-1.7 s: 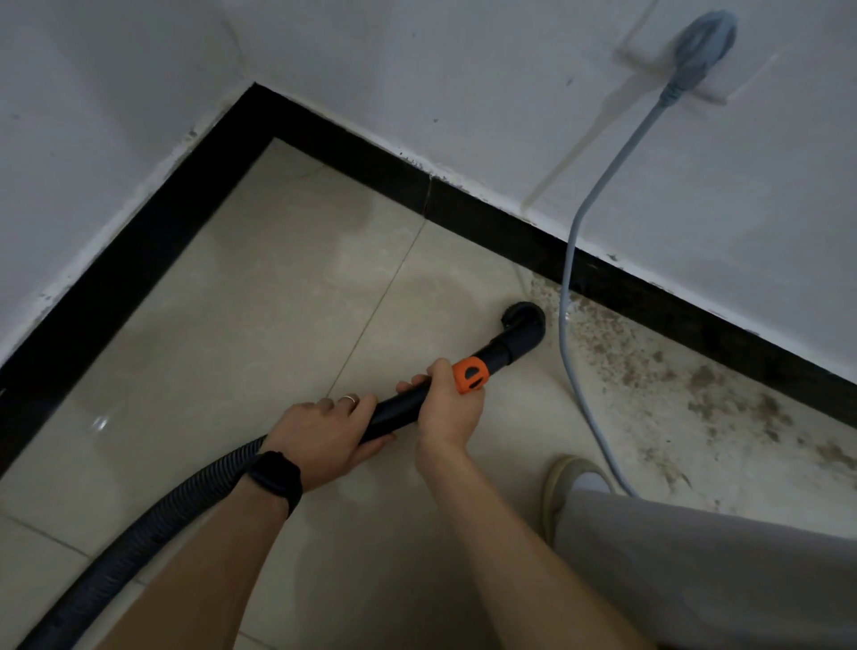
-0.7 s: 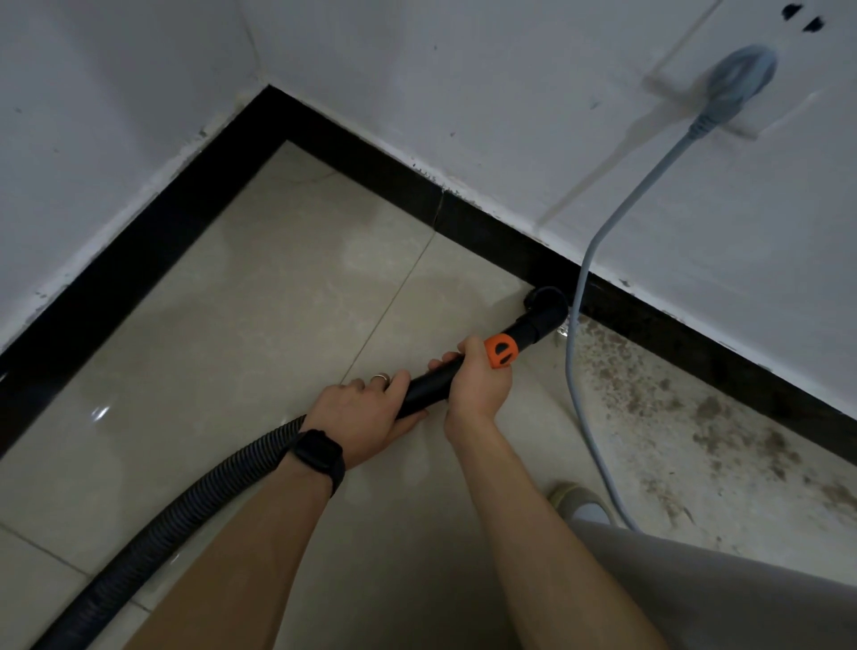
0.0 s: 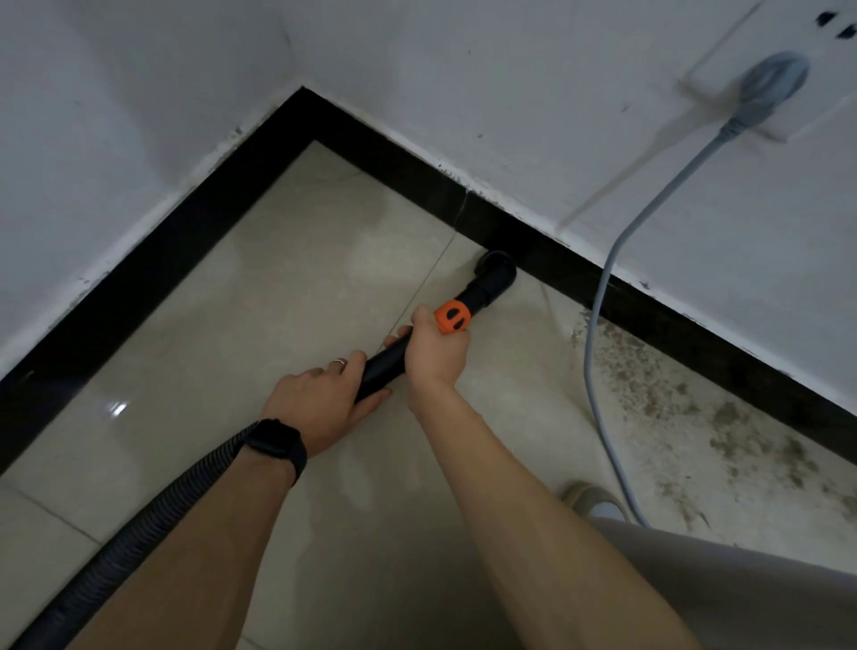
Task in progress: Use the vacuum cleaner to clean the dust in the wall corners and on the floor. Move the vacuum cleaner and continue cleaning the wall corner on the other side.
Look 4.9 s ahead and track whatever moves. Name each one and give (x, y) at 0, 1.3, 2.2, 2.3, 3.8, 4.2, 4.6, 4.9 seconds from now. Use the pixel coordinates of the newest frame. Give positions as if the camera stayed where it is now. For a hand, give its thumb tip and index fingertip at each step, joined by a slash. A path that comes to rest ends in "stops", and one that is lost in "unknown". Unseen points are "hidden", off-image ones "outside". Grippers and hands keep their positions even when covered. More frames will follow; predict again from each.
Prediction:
black vacuum hose and wand with orange collar: (451, 318) (525, 378) (499, 332) (483, 327) (352, 216) (420, 222) hidden hidden
left hand: (388, 387)/(358, 367) (440, 422)/(412, 396) (428, 388)/(399, 362) (415, 388)/(385, 362) (300, 487)/(278, 474) unknown
right hand: (416, 317)/(424, 320) (486, 366)/(498, 369) (459, 328)/(466, 329) (443, 325)/(450, 327) (325, 244)/(335, 243) (271, 380)/(294, 398) unknown

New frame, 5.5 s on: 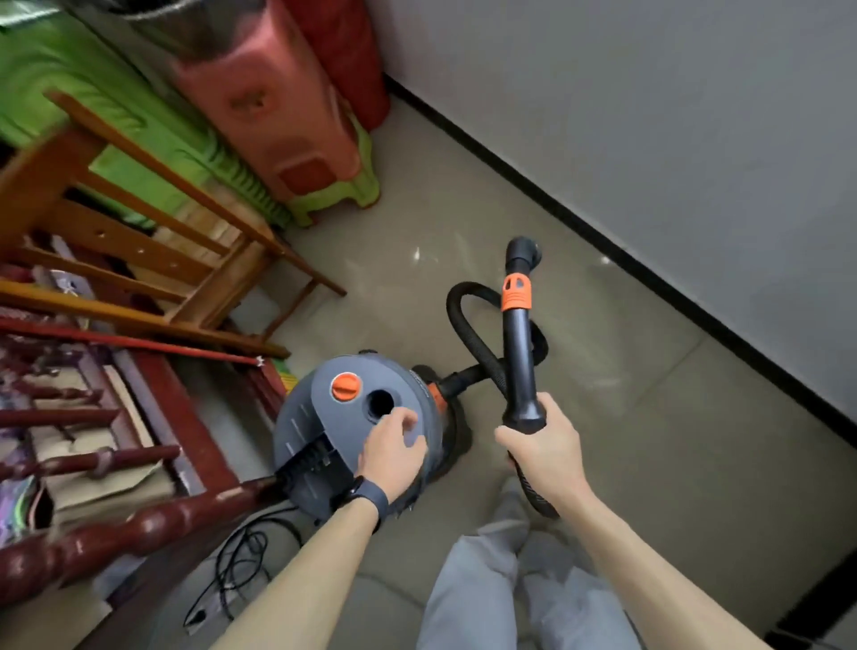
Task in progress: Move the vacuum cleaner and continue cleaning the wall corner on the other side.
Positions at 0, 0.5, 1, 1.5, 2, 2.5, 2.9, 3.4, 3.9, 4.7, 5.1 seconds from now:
black vacuum hose and wand with orange collar: (517, 315) (478, 374) (502, 417) (564, 573) outside outside outside outside outside outside outside
grey vacuum canister with orange knobs: (359, 432) (361, 435) (357, 433) (383, 466) (408, 591) (366, 614) (324, 570) (340, 559) (344, 520) stops
left hand: (421, 437)/(418, 424) (359, 449)/(319, 439) (357, 444)/(327, 463) (390, 511)/(343, 511) outside outside outside/(256, 642) outside/(282, 629) outside outside outside
right hand: (503, 436)/(517, 421) (473, 479)/(486, 466) (469, 516)/(486, 512) outside outside outside outside outside outside outside outside

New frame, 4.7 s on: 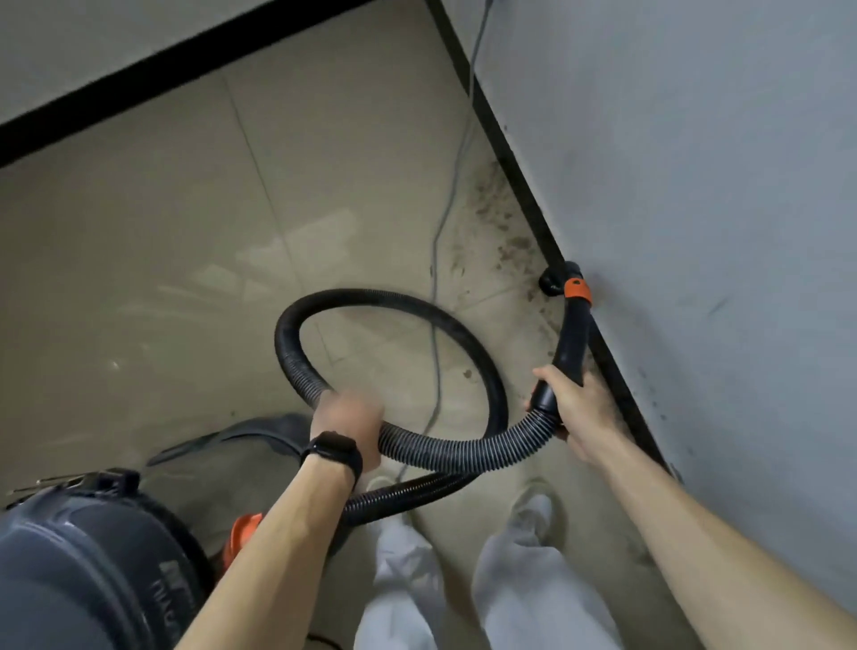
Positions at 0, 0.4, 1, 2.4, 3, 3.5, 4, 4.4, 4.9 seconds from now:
black vacuum hose and wand with orange collar: (576, 315) (517, 316) (523, 303) (491, 244) (484, 223) (487, 200) (485, 226) (472, 283) (461, 348)
grey power cord: (435, 241) (435, 241) (435, 241) (435, 241) (435, 241) (435, 241) (413, 234) (376, 237) (369, 249)
left hand: (372, 441)/(374, 417) (473, 435)/(462, 423) (472, 366)/(490, 359) (478, 332)/(471, 310) (476, 307)/(463, 291) (483, 286)/(472, 276) (404, 289)/(403, 285) (358, 306)/(355, 289) (350, 323)/(347, 306)
right hand: (531, 370)/(542, 373) (497, 388)/(505, 383) (508, 371)/(513, 363) (469, 278)/(468, 281) (466, 249)/(473, 251) (480, 229)/(491, 226) (490, 265)/(492, 256) (490, 323)/(492, 313) (491, 378)/(488, 367)

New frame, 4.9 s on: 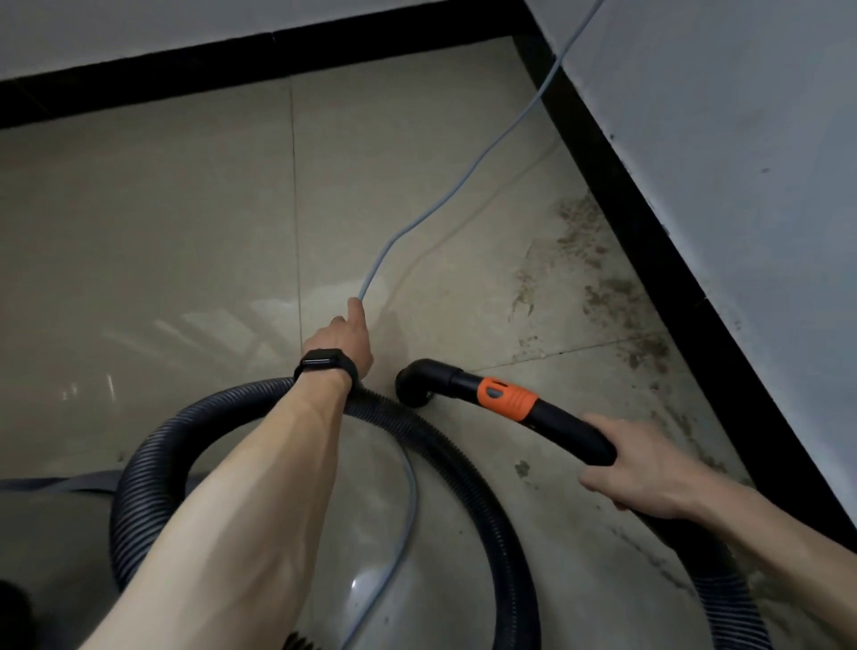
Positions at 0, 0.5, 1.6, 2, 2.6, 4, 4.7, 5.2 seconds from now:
black vacuum hose and wand with orange collar: (530, 410) (519, 371) (558, 270) (594, 220) (605, 205) (611, 254) (593, 310) (582, 365)
grey power cord: (408, 228) (413, 230) (450, 207) (442, 204) (448, 217) (449, 216) (461, 250) (454, 240)
left hand: (350, 338)/(352, 313) (346, 349)/(353, 324) (400, 248)/(393, 255) (373, 257)/(383, 235) (382, 264)/(391, 243) (384, 282)/(390, 241) (448, 327)/(437, 318) (613, 374)/(588, 388)
right hand: (586, 477)/(581, 455) (566, 433)/(562, 415) (567, 330)/(576, 318) (597, 278)/(618, 263) (604, 258)/(622, 250) (617, 316)/(621, 304) (611, 380)/(618, 365) (614, 457)/(630, 441)

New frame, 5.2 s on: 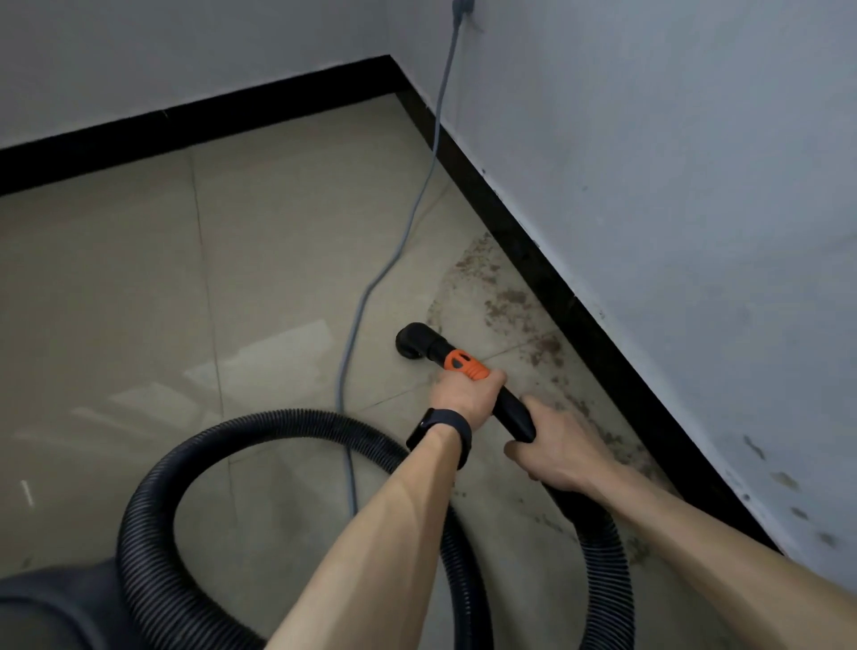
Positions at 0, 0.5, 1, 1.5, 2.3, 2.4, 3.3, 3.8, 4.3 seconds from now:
black vacuum hose and wand with orange collar: (474, 371) (462, 366) (429, 350) (438, 320) (462, 270) (466, 266) (449, 286) (429, 337) (455, 308)
left hand: (502, 374)/(484, 391) (483, 361)/(475, 381) (453, 357)/(432, 363) (460, 331)/(442, 336) (482, 286)/(461, 289) (485, 282)/(463, 284) (464, 302)/(444, 304) (458, 351)/(438, 355) (475, 324)/(456, 326)
right hand: (511, 448)/(524, 431) (518, 512)/(529, 480) (492, 467)/(508, 441) (488, 426)/(503, 401) (488, 369)/(505, 355) (491, 366)/(506, 351) (483, 388)/(499, 372) (487, 452)/(499, 424) (499, 417)/(514, 397)

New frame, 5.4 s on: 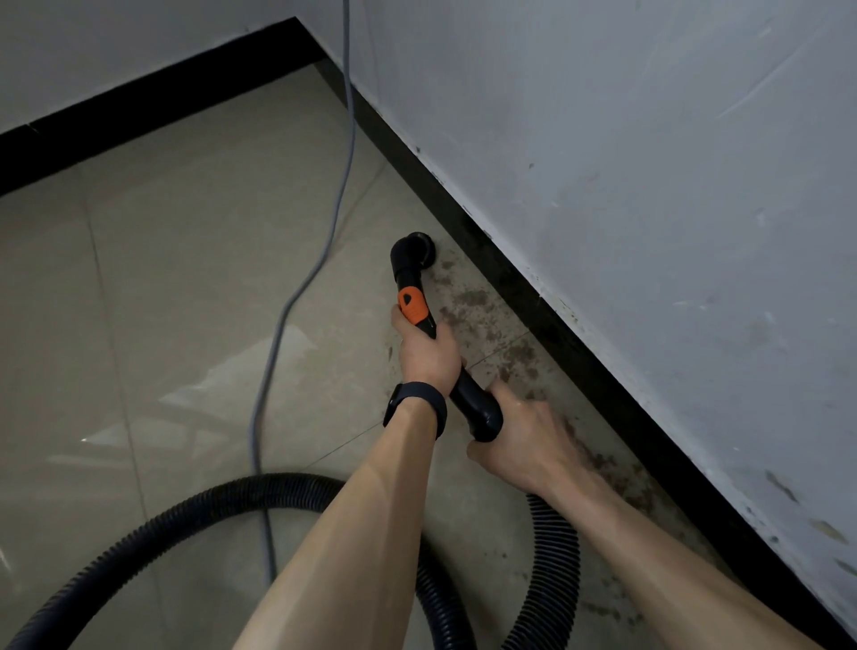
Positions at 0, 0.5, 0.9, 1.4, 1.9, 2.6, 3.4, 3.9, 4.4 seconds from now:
black vacuum hose and wand with orange collar: (418, 314) (391, 343) (350, 387) (365, 457) (382, 404) (414, 333) (418, 311) (345, 407) (360, 459)
left hand: (440, 324)/(399, 305) (419, 357)/(377, 329) (388, 405)/(346, 372) (406, 467)/(362, 443) (417, 416)/(375, 395) (439, 352)/(401, 327) (438, 329)/(406, 311) (374, 423)/(341, 405) (396, 475)/(357, 455)
right hand: (475, 442)/(490, 417) (458, 490)/(469, 459) (412, 559)/(430, 523) (464, 649)/(476, 598) (464, 566)/(476, 524) (469, 476)/(487, 451) (453, 450)/(467, 418) (417, 569)/(429, 530) outside/(460, 603)

